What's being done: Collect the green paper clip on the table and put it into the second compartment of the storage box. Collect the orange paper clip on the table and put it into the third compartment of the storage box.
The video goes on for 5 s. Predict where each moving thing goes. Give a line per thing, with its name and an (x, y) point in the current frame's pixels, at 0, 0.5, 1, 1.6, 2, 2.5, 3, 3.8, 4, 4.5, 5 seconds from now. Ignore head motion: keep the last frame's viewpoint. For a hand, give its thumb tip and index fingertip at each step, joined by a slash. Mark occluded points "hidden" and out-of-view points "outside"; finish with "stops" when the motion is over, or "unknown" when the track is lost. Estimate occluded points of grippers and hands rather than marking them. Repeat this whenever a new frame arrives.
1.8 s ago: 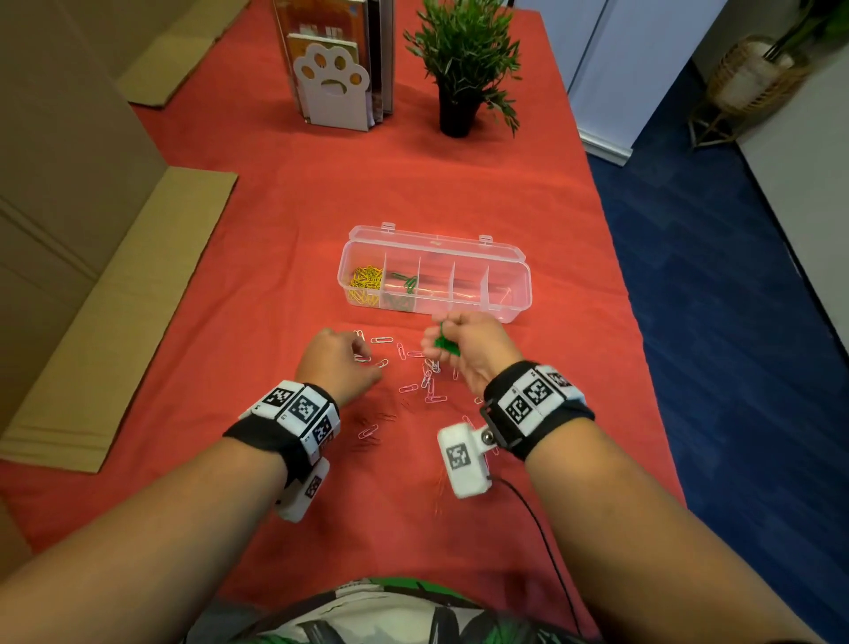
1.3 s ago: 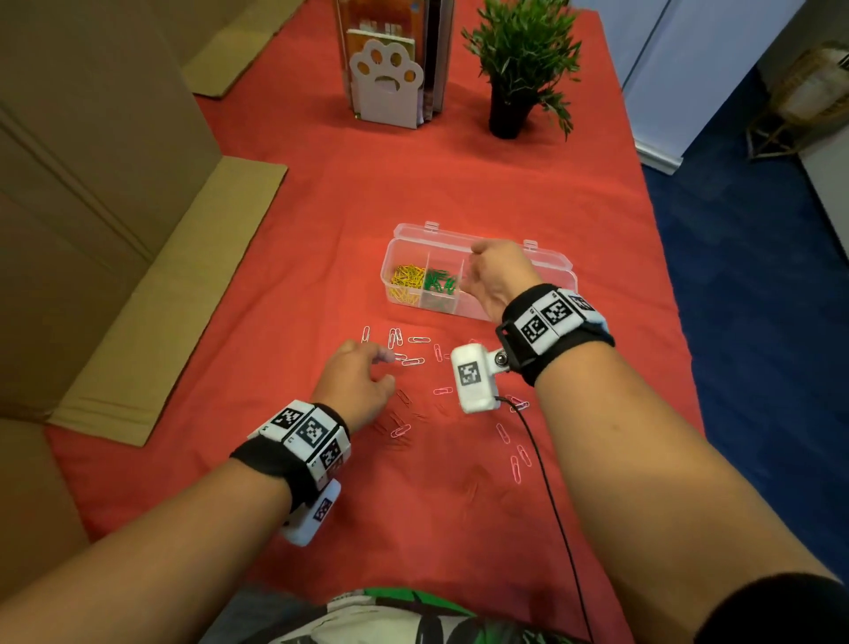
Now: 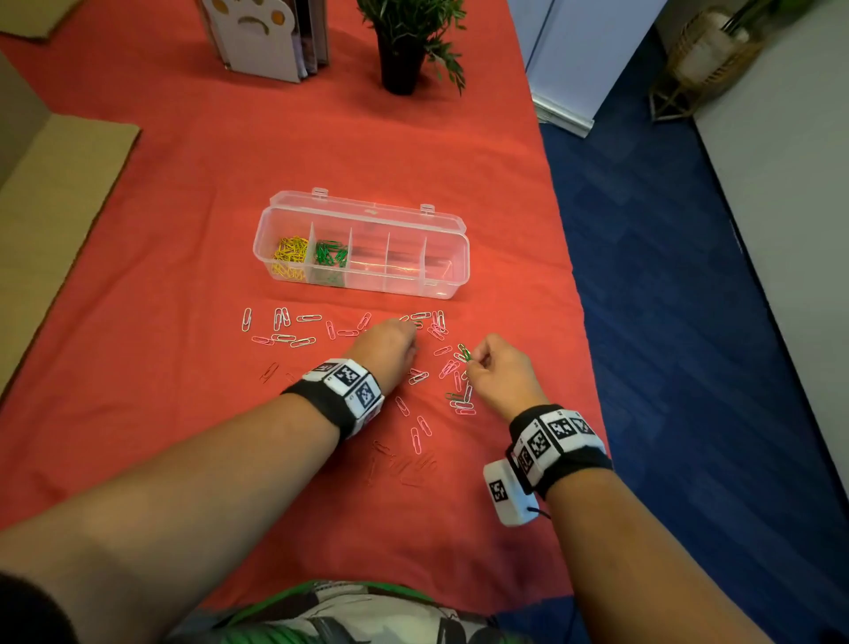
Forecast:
small bunch of green paper clips: (466, 355) (480, 394) hidden hidden hidden hidden (416, 329) hidden hidden hidden hidden
left hand: (411, 346)/(409, 344) (397, 323)/(415, 325) (380, 355)/(381, 354) (385, 357)/(387, 348) (357, 319)/(357, 326) (331, 328)/(333, 330) (315, 267)/(330, 266) (242, 369)/(256, 364) (262, 399)/(274, 391) (297, 437)/(301, 412) (274, 376)/(286, 367)
right hand: (476, 365)/(473, 362) (487, 383)/(470, 376) (452, 399)/(455, 388) (439, 392)/(443, 387) (442, 389)/(437, 370) (422, 370)/(412, 372) (409, 313)/(398, 304) (347, 242)/(324, 216) (367, 315)/(351, 319) (357, 496)/(358, 453) (397, 408)/(386, 411)

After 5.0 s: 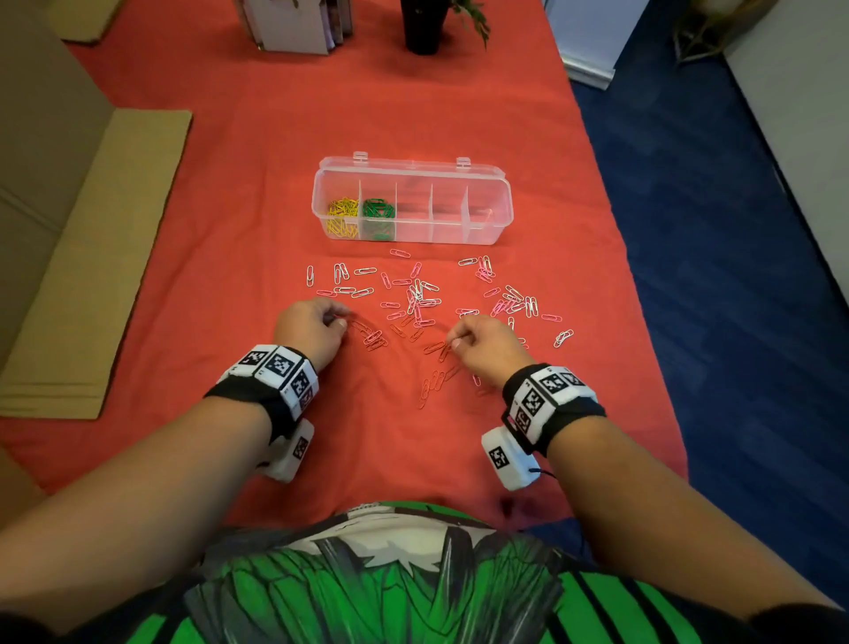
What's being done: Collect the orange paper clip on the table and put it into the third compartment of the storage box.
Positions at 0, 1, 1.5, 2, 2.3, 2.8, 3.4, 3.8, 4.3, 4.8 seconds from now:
left hand: (343, 321)/(352, 313) (357, 328)/(355, 322) (364, 353)/(367, 346) (357, 329)/(372, 322) (383, 346)/(389, 337) (381, 334)/(395, 337) (427, 396)/(446, 366) (417, 359)/(415, 364) (420, 365)/(419, 371) (417, 397)/(417, 390)
right hand: (457, 343)/(448, 345) (447, 351)/(440, 343) (474, 332)/(467, 339) (460, 378)/(455, 366) (464, 378)/(454, 369) (502, 357)/(490, 345) (479, 410)/(486, 392) (477, 374)/(479, 375) (460, 397)/(460, 404) (455, 400)/(460, 397)

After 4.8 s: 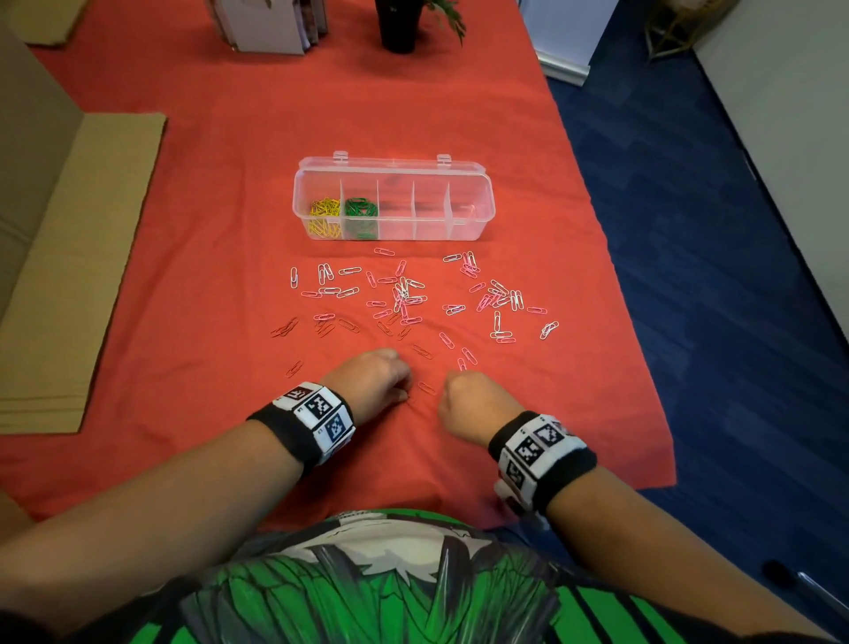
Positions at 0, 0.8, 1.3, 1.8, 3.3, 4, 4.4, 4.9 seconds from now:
bunch of orange paper clips: hidden (457, 370) hidden hidden (450, 260) (389, 194) (400, 204) hidden
bunch of orange paper clips: hidden (346, 360) (336, 354) (324, 348) (372, 215) hidden hidden hidden
left hand: (407, 394)/(407, 387) (356, 344)/(360, 352) (371, 391)/(367, 387) (325, 334)/(338, 336) (375, 190)/(383, 195) (326, 201)/(335, 182) (377, 180)/(396, 173) (389, 189)/(397, 134)
right hand: (445, 395)/(450, 392) (445, 351)/(444, 364) (429, 382)/(426, 370) (421, 338)/(419, 343) (453, 240)/(439, 235) (402, 177)/(387, 164) (436, 212)/(422, 194) (446, 261)/(432, 255)

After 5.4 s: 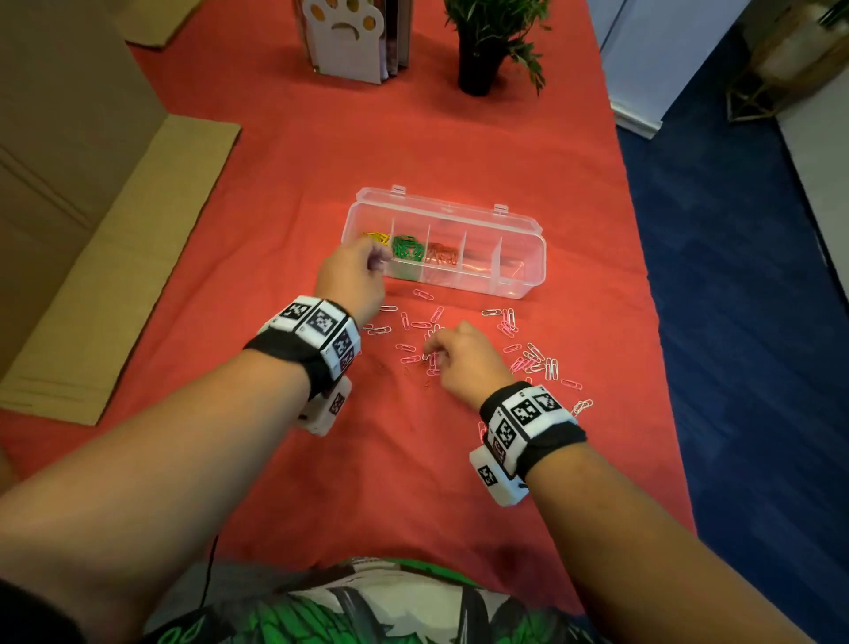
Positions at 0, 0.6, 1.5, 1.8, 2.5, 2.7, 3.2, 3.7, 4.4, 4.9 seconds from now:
left hand: (371, 271)/(390, 258) (329, 367)/(328, 349) (334, 336)/(352, 338) (330, 323)/(349, 328) (331, 335)/(334, 328) (354, 367)/(345, 355) (357, 364)/(350, 364) (333, 367)/(347, 360) (348, 380)/(344, 381) (336, 363)/(342, 354)
right hand: (445, 357)/(425, 354) (430, 365)/(427, 362) (452, 370)/(437, 369) (448, 362)/(445, 362) (459, 366)/(461, 357) (470, 363)/(460, 351) (455, 363)/(453, 358) (434, 389)/(428, 385) (461, 361)/(456, 361) (456, 365)/(455, 354)

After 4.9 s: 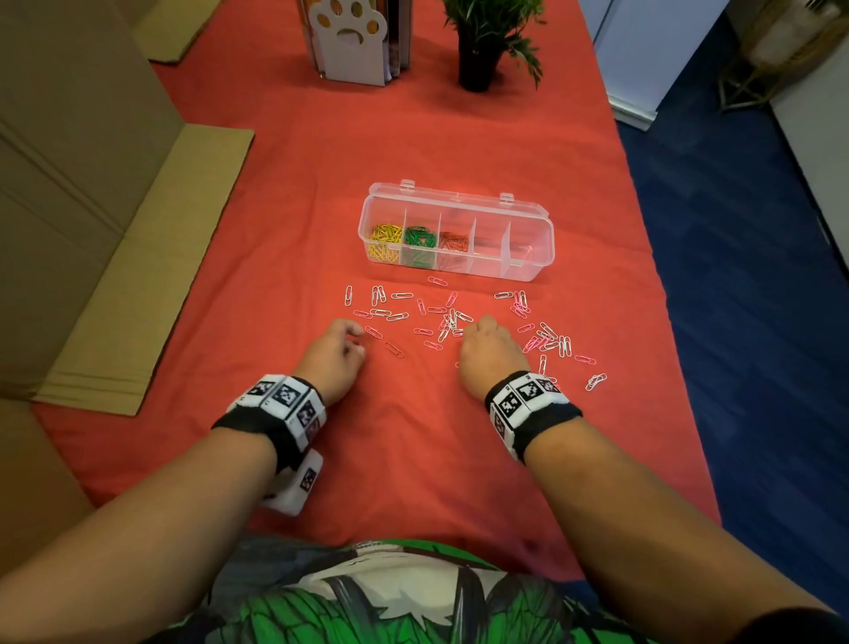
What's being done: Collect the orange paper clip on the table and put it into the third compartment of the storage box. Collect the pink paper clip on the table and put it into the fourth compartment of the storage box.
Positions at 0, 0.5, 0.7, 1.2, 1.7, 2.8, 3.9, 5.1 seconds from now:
small bunch of orange paper clips: hidden hidden hidden (326, 333) (441, 218) hidden hidden hidden
left hand: (360, 347)/(365, 338) (332, 322)/(332, 331) (326, 344)/(320, 343) (326, 322)/(335, 321) (454, 203)/(453, 196) (454, 357)/(462, 349) (467, 348)/(475, 349) (409, 316)/(419, 318)
right hand: (474, 345)/(472, 335) (419, 322)/(414, 324) (398, 343)/(401, 339) (401, 365)/(398, 355) (509, 305)/(499, 299) (514, 358)/(510, 365) (529, 381)/(527, 382) (497, 336)/(495, 334)

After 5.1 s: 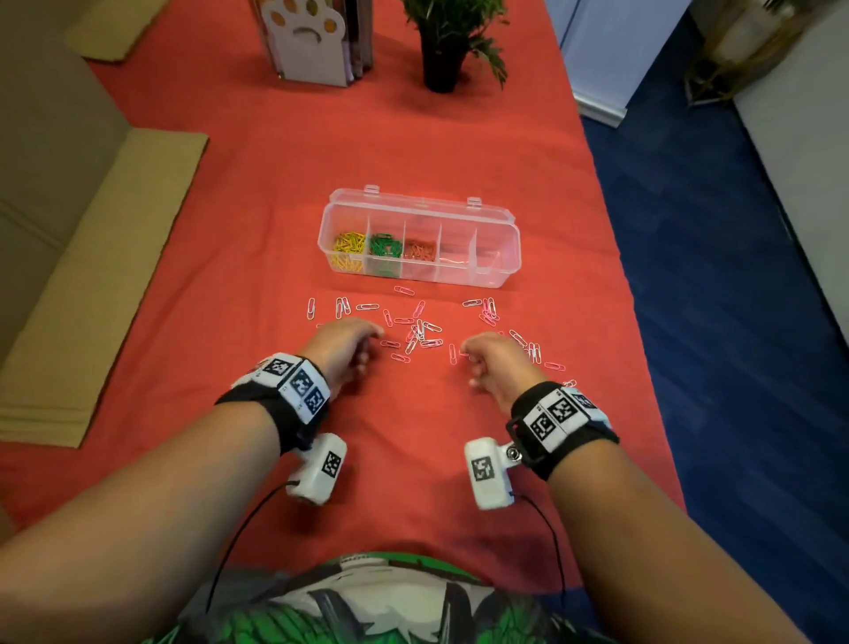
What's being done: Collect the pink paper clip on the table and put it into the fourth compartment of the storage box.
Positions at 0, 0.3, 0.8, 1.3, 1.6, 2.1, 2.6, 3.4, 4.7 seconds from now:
left hand: (373, 329)/(383, 332) (391, 342)/(394, 328) (374, 330)/(389, 321) (331, 327)/(353, 320) (334, 341)/(345, 324) (321, 322)/(336, 317) (331, 319)/(332, 315) (318, 305)/(318, 307) (368, 354)/(361, 352)
right hand: (464, 347)/(461, 346) (456, 347)/(474, 334) (455, 330)/(444, 322) (417, 305)/(414, 306) (399, 314)/(430, 294) (405, 306)/(400, 304) (408, 286)/(405, 297) (394, 313)/(391, 305) (407, 351)/(399, 337)

